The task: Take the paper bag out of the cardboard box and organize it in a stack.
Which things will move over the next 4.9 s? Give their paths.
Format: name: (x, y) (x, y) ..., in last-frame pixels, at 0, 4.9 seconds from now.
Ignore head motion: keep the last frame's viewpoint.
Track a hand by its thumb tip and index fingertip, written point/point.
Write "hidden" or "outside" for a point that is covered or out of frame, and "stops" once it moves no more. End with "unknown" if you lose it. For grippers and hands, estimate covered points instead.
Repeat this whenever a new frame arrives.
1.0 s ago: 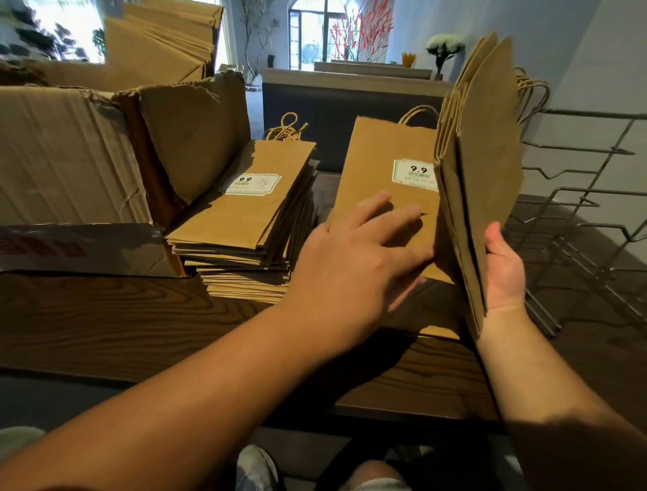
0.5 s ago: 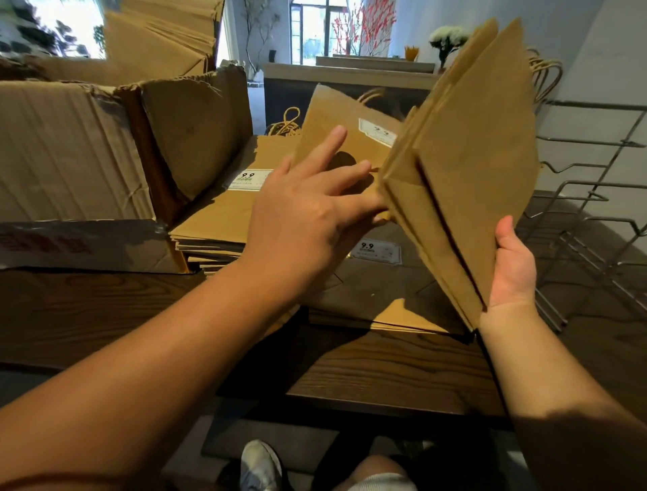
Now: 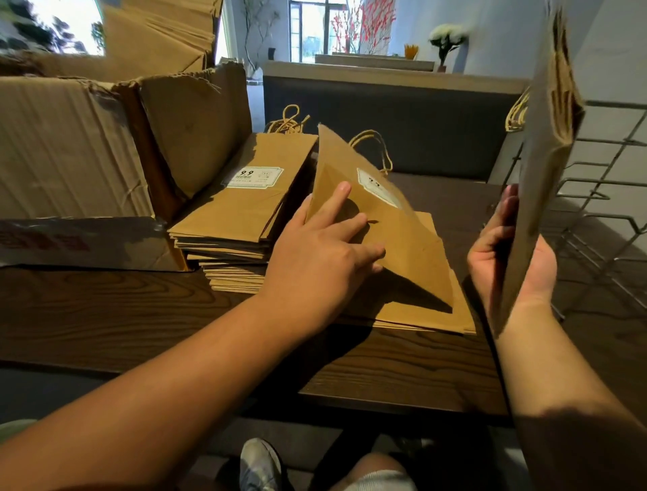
bunch of brown paper bags: (541, 162) (456, 183)
left hand: (378, 256)/(380, 253) (359, 234)/(349, 199)
right hand: (509, 206)/(494, 199) (507, 221)/(475, 214)

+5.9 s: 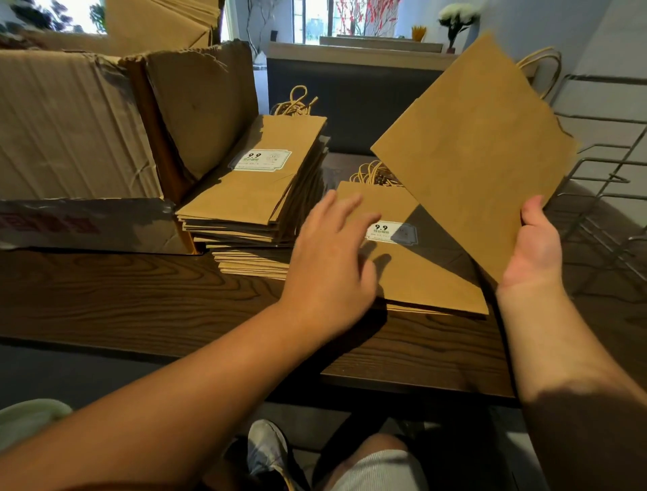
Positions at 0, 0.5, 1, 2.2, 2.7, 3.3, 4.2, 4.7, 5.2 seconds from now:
bunch of brown paper bags: (475, 157) (443, 145) (425, 213) (394, 242) (390, 240) (399, 256) stops
brown paper bag with label: (409, 253) (340, 234) (340, 234) hidden hidden hidden hidden hidden hidden
bunch of brown paper bags: (157, 28) (157, 28) (157, 28) (157, 28) (157, 28) (157, 28) (150, 35) (116, 21) outside
left hand: (370, 251)/(379, 203) (407, 207)/(418, 186) (397, 242)/(420, 190) (398, 300)/(424, 278) (401, 293)/(438, 268) (236, 115)/(258, 62) (103, 44)/(91, 31) (93, 34)/(84, 27) outside
right hand: (536, 201)/(506, 192) (500, 182)/(456, 184) (521, 185)/(474, 186) (459, 202)/(455, 200) (425, 226)/(428, 216) (288, 115)/(277, 81) (171, 61)/(178, 36) (149, 37)/(147, 23) outside

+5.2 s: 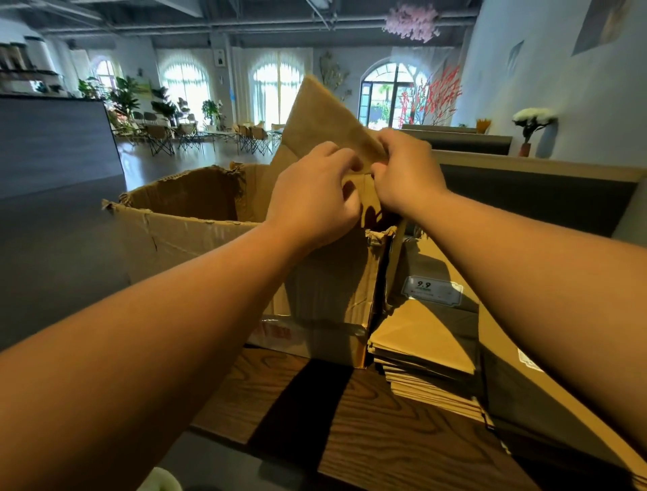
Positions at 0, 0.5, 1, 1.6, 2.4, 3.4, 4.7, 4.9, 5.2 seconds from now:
bunch of brown paper bags: (323, 142) (432, 123) (575, 266) outside outside outside outside outside outside
brown paper bag with label: hidden hidden hidden hidden (645, 388) (608, 315) (603, 388) (590, 385) (579, 389)
left hand: (361, 182)/(362, 162) (495, 238)/(457, 252) (561, 299)/(562, 259) (573, 344)/(598, 316) (612, 410)/(605, 373) (598, 378)/(585, 335) outside/(646, 399) (631, 447)/(631, 383) (619, 472)/(625, 403)
right hand: (373, 161)/(366, 147) (506, 199)/(506, 183) outside outside outside outside outside outside outside

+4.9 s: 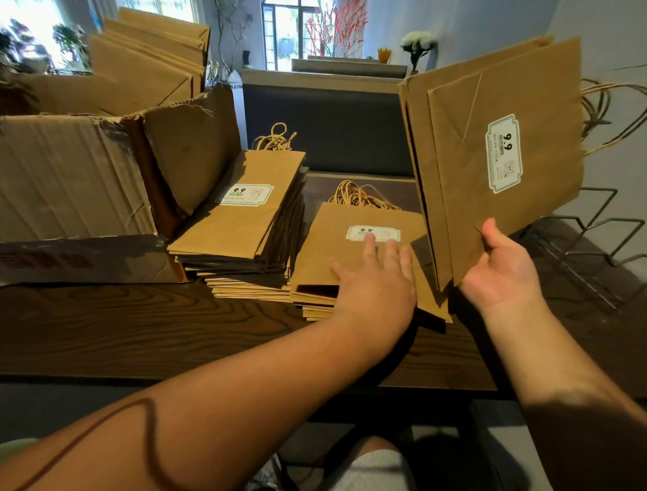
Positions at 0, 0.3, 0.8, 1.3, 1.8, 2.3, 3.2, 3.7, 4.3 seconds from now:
bunch of brown paper bags: (493, 162) (487, 160) (454, 179) (464, 182) (474, 179) (453, 178) (496, 169) (487, 172) (408, 198)
brown paper bag with label: (364, 248) (362, 255) (365, 292) (365, 292) hidden hidden hidden hidden hidden
brown paper bag with label: hidden hidden (334, 191) (312, 229) (336, 251) (347, 272) (347, 272) hidden hidden
brown paper bag with label: hidden hidden hidden hidden hidden hidden (381, 158) (365, 257) (359, 265)
left hand: (394, 290)/(399, 242) (387, 311)/(400, 260) (342, 206)/(344, 183) (323, 243)/(310, 215) (339, 268)/(327, 257) (351, 242)/(319, 217) (349, 243)/(360, 159) (394, 321)/(383, 288) (363, 281)/(351, 260)
right hand: (485, 218)/(462, 211) (479, 217)/(456, 210) (462, 229)/(462, 216) (474, 229)/(467, 222) (477, 226)/(466, 222) (461, 234)/(455, 219) (479, 222)/(458, 224) (487, 230)/(457, 231) (453, 228)/(438, 220)

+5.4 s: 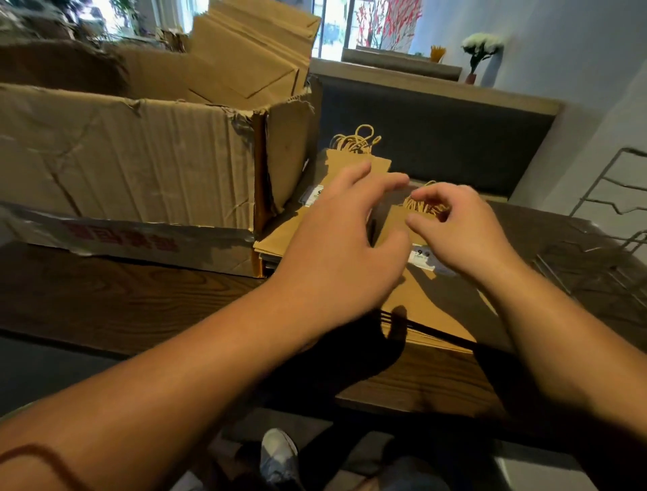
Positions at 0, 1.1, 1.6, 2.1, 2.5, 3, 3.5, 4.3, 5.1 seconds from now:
bunch of brown paper bags: (253, 59) (236, 49) (233, 50) (224, 47) (222, 56) outside outside (450, 31) (582, 212)
left hand: (407, 221)/(415, 161) (211, 72)/(214, 71) (212, 80)/(211, 82) (212, 75)/(211, 78) (210, 74)/(211, 78) (197, 51)/(202, 56) outside/(204, 35) (398, 94)/(398, 26) (449, 191)/(454, 183)
right hand: (406, 210)/(409, 185) (251, 89)/(255, 60) (252, 76)/(253, 45) (242, 62)/(237, 32) (247, 74)/(246, 58) (252, 26)/(256, 18) (295, 9)/(306, 1) (511, 138)/(498, 132) (610, 253)/(589, 229)

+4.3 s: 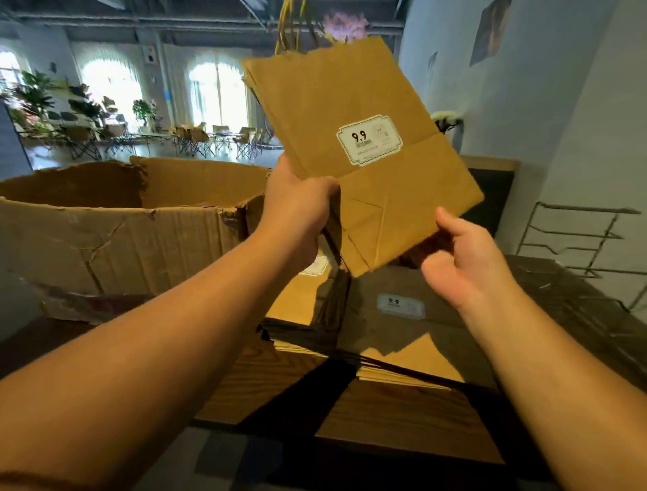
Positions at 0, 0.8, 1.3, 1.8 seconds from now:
bunch of brown paper bags: (364, 152) (492, 259) (511, 250) (530, 247)
brown paper bag with label: hidden hidden (406, 263) (440, 202)
left hand: (336, 191)/(330, 152) (389, 251)/(395, 245) (411, 278)/(408, 272) (405, 244)/(424, 198)
right hand: (426, 211)/(419, 206) (531, 290)/(513, 271) (534, 289)/(501, 283) (547, 292)/(508, 280)

